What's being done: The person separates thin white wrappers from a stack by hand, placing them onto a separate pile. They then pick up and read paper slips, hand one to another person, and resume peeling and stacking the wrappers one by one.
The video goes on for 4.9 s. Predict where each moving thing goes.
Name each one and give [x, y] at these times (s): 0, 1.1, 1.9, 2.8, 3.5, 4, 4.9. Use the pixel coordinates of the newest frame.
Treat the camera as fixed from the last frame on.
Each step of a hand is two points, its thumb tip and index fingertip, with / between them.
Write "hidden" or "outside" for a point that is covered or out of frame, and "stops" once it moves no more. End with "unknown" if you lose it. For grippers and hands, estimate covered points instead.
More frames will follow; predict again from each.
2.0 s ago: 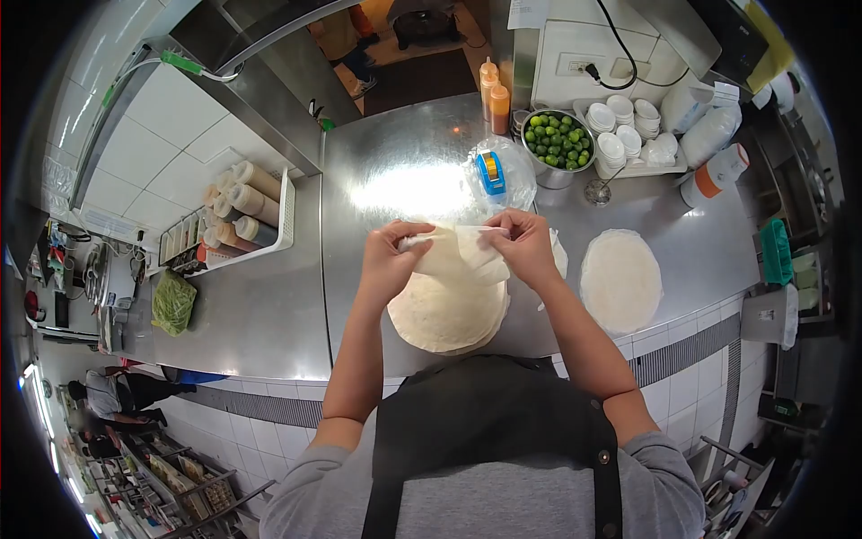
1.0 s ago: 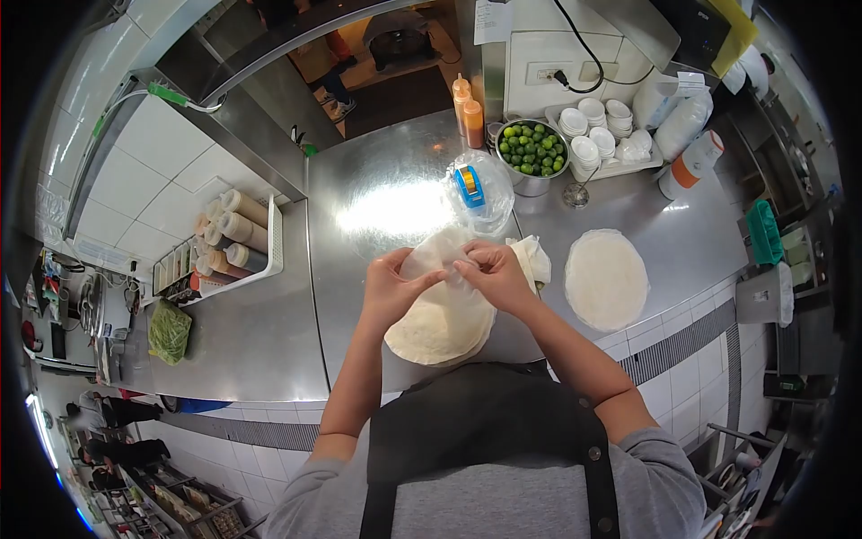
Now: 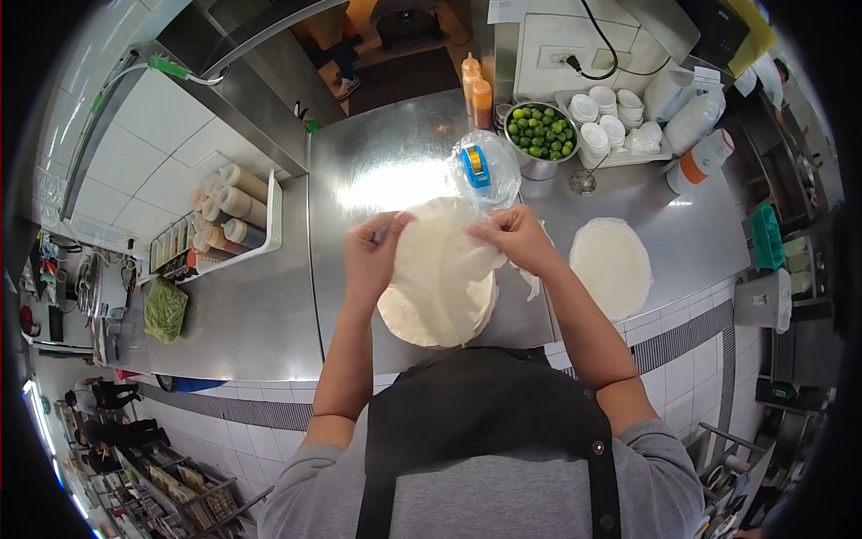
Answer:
thin white wrapper: [444, 259] [446, 251] [420, 240] [432, 229] [432, 223] [427, 245] [448, 230]
thin white wrapper: [439, 263] [441, 254] [418, 240] [429, 230] [428, 222] [424, 244] [447, 233]
left hand: [410, 219]/[412, 222] [445, 246]/[447, 235] [425, 259]/[431, 255] [431, 222]/[434, 203] [441, 203]/[430, 179] [434, 96]/[418, 45] [458, 212]/[447, 158]
right hand: [471, 235]/[485, 250] [447, 252]/[468, 240] [447, 256]/[466, 259] [456, 234]/[471, 240] [449, 240]/[463, 240] [445, 259]/[460, 256] [454, 218]/[473, 219]

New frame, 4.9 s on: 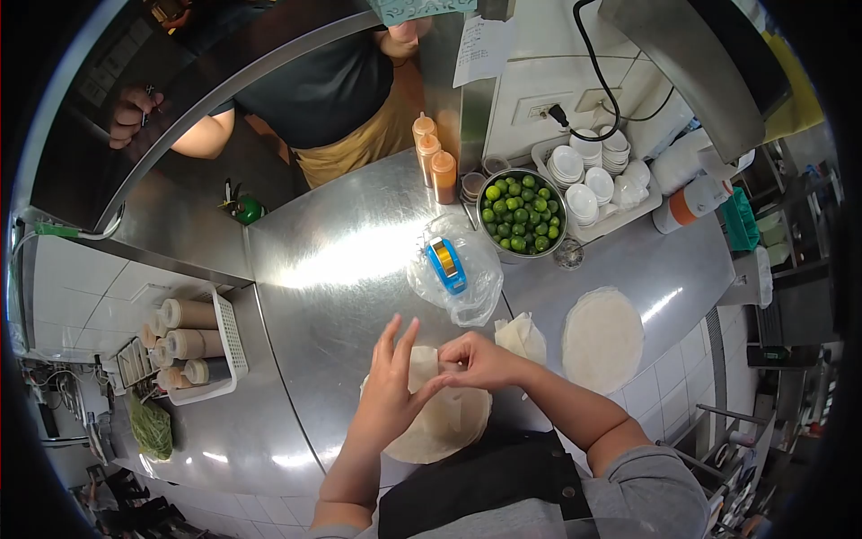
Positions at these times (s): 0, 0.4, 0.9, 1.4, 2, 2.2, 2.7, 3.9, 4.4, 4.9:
thin white wrapper: [438, 398] [412, 360] [423, 410] [419, 388] [444, 353] [454, 343] [639, 354] [618, 367] [599, 341] [601, 339]
thin white wrapper: [438, 402] [412, 360] [423, 414] [416, 391] [382, 376] [348, 394] [318, 444] [442, 450] [451, 447] [467, 451]
left hand: [447, 384]/[424, 323] [426, 386]/[404, 385] [420, 379]/[411, 396] [417, 409]/[408, 414] [346, 361]/[356, 372] [280, 378]/[294, 381] [334, 437]/[344, 440] [422, 433]/[428, 435] [441, 432]/[444, 435] [458, 429]/[459, 433]
right hand: [442, 383]/[463, 377] [424, 384]/[436, 374] [425, 408]/[423, 394] [438, 409]/[454, 401] [460, 333]/[469, 340] [498, 302]/[501, 312] [641, 315]/[637, 314] [671, 357]/[682, 329] [628, 346]/[638, 325] [633, 350]/[643, 329]

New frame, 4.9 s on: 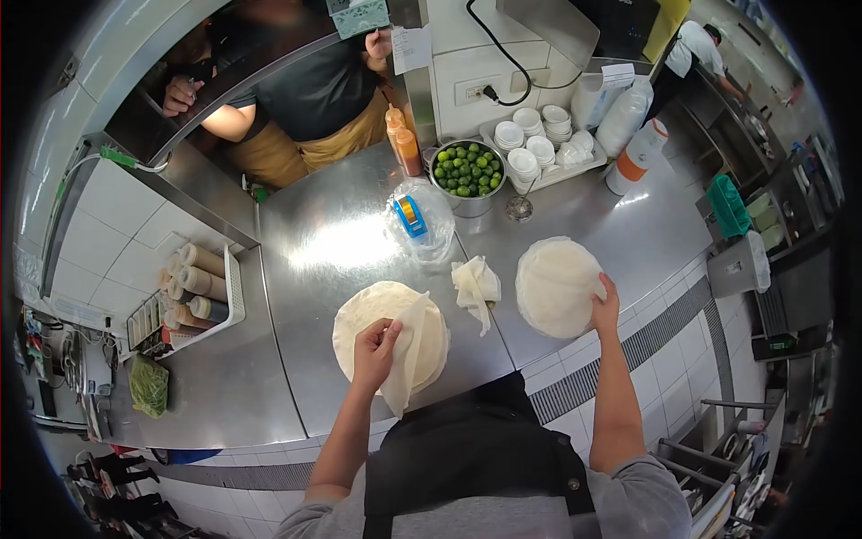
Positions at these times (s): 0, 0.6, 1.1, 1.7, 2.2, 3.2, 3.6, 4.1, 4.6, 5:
thin white wrapper: [409, 350] [388, 343] [383, 339] [395, 347] [388, 344] [392, 352] [393, 352] [398, 352] [397, 351] [387, 347]
left hand: [399, 321]/[404, 333] [371, 318]/[378, 324] [359, 315]/[369, 318] [362, 317]/[371, 324] [363, 322]/[373, 329] [378, 331]/[386, 339] [384, 332]/[392, 338] [389, 329]/[397, 337] [388, 333]/[396, 339] [379, 328]/[388, 334]
right hand: [594, 296]/[600, 273] [570, 298]/[579, 280] [532, 306]/[552, 273] [533, 343]/[538, 306] [565, 261]/[568, 240] [552, 259]/[544, 251] [552, 258]/[546, 254] [552, 250]/[550, 249] [549, 251]/[544, 242] [543, 245]/[553, 216]

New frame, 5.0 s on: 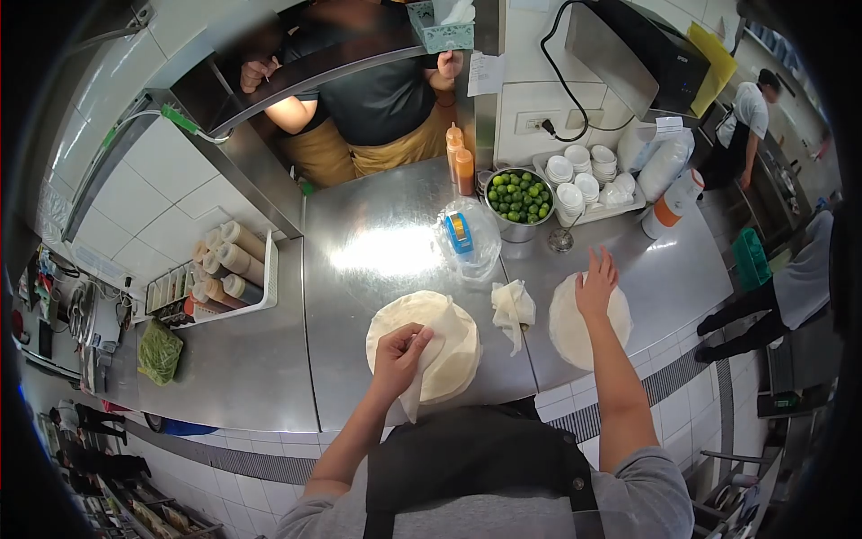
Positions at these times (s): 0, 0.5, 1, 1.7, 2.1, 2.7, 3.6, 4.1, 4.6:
thin white wrapper: [434, 350] [441, 348] [443, 349] [449, 351] [435, 320] [439, 321] [435, 308] [445, 304] [429, 301]
right hand: [580, 277]/[593, 251] [578, 308]/[610, 290] [560, 324]/[591, 298] [477, 302]/[472, 290] [439, 292]/[438, 276] [446, 297]/[448, 281] [451, 290]/[448, 278] [454, 291]/[452, 278] [440, 288]/[440, 271]

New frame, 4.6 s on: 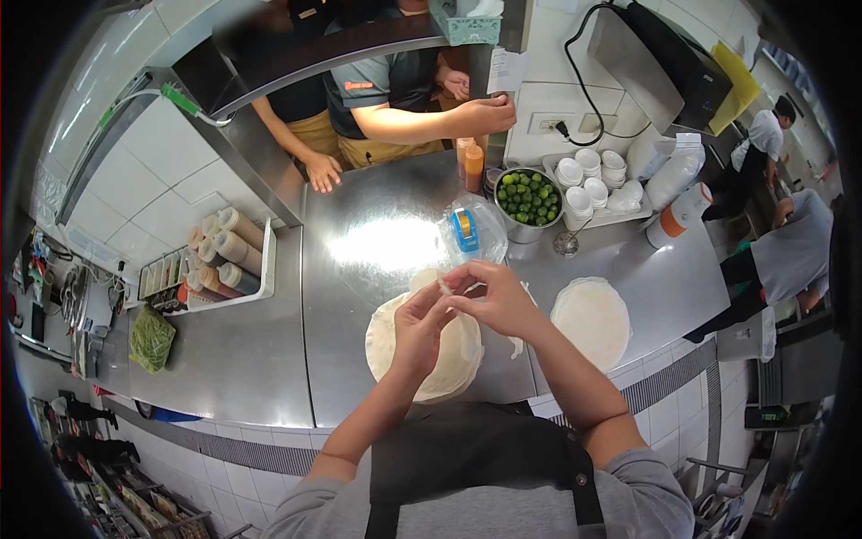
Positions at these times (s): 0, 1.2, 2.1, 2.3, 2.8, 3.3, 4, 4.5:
thin white wrapper: [439, 305] [463, 337] [465, 341] [465, 341] [461, 339] [461, 336] [395, 293] [455, 310]
white paper slip: [506, 71] [504, 71] [512, 72] [519, 66] [452, 115] [398, 133] hidden hidden
left hand: [446, 298]/[448, 279] [441, 344]/[447, 335] [450, 349]/[456, 341] [454, 352]/[460, 343] [450, 348]/[456, 339] [442, 342]/[449, 333] [385, 276]/[384, 262] [431, 295]/[432, 290]
right hand: [452, 293]/[452, 274] [506, 88]/[515, 91] [511, 90]/[511, 90] [526, 79]/[525, 81] [464, 129]/[459, 132] [403, 126]/[400, 134] [396, 273]/[399, 261] [458, 286]/[461, 286]

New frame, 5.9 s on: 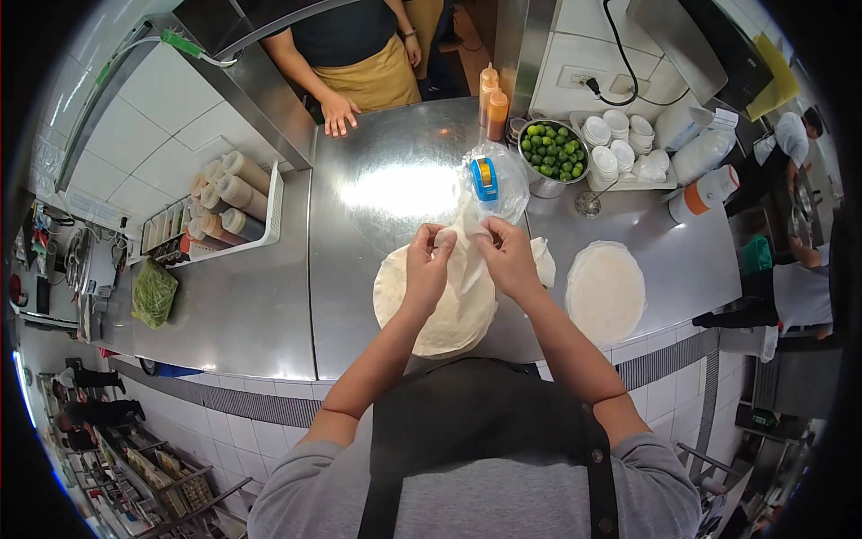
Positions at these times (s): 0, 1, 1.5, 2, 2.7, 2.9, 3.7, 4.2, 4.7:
thin white wrapper: [463, 269] [459, 248] [460, 285] [478, 288] [445, 262] [448, 272] [489, 262] [478, 258] [479, 283]
left hand: [454, 234]/[451, 234] [428, 225]/[439, 224] [448, 249]/[456, 249] [462, 239]/[458, 238] [408, 223]/[412, 222] [423, 230]/[426, 234] [476, 237]/[473, 247] [475, 229]/[466, 217] [470, 230]/[474, 232]
right hand: [480, 234]/[481, 230] [492, 213]/[493, 227] [469, 237]/[476, 251] [487, 237]/[502, 247] [477, 236]/[474, 246] [483, 240]/[472, 242] [487, 232]/[490, 232] [482, 234]/[480, 239] [495, 242]/[500, 254]

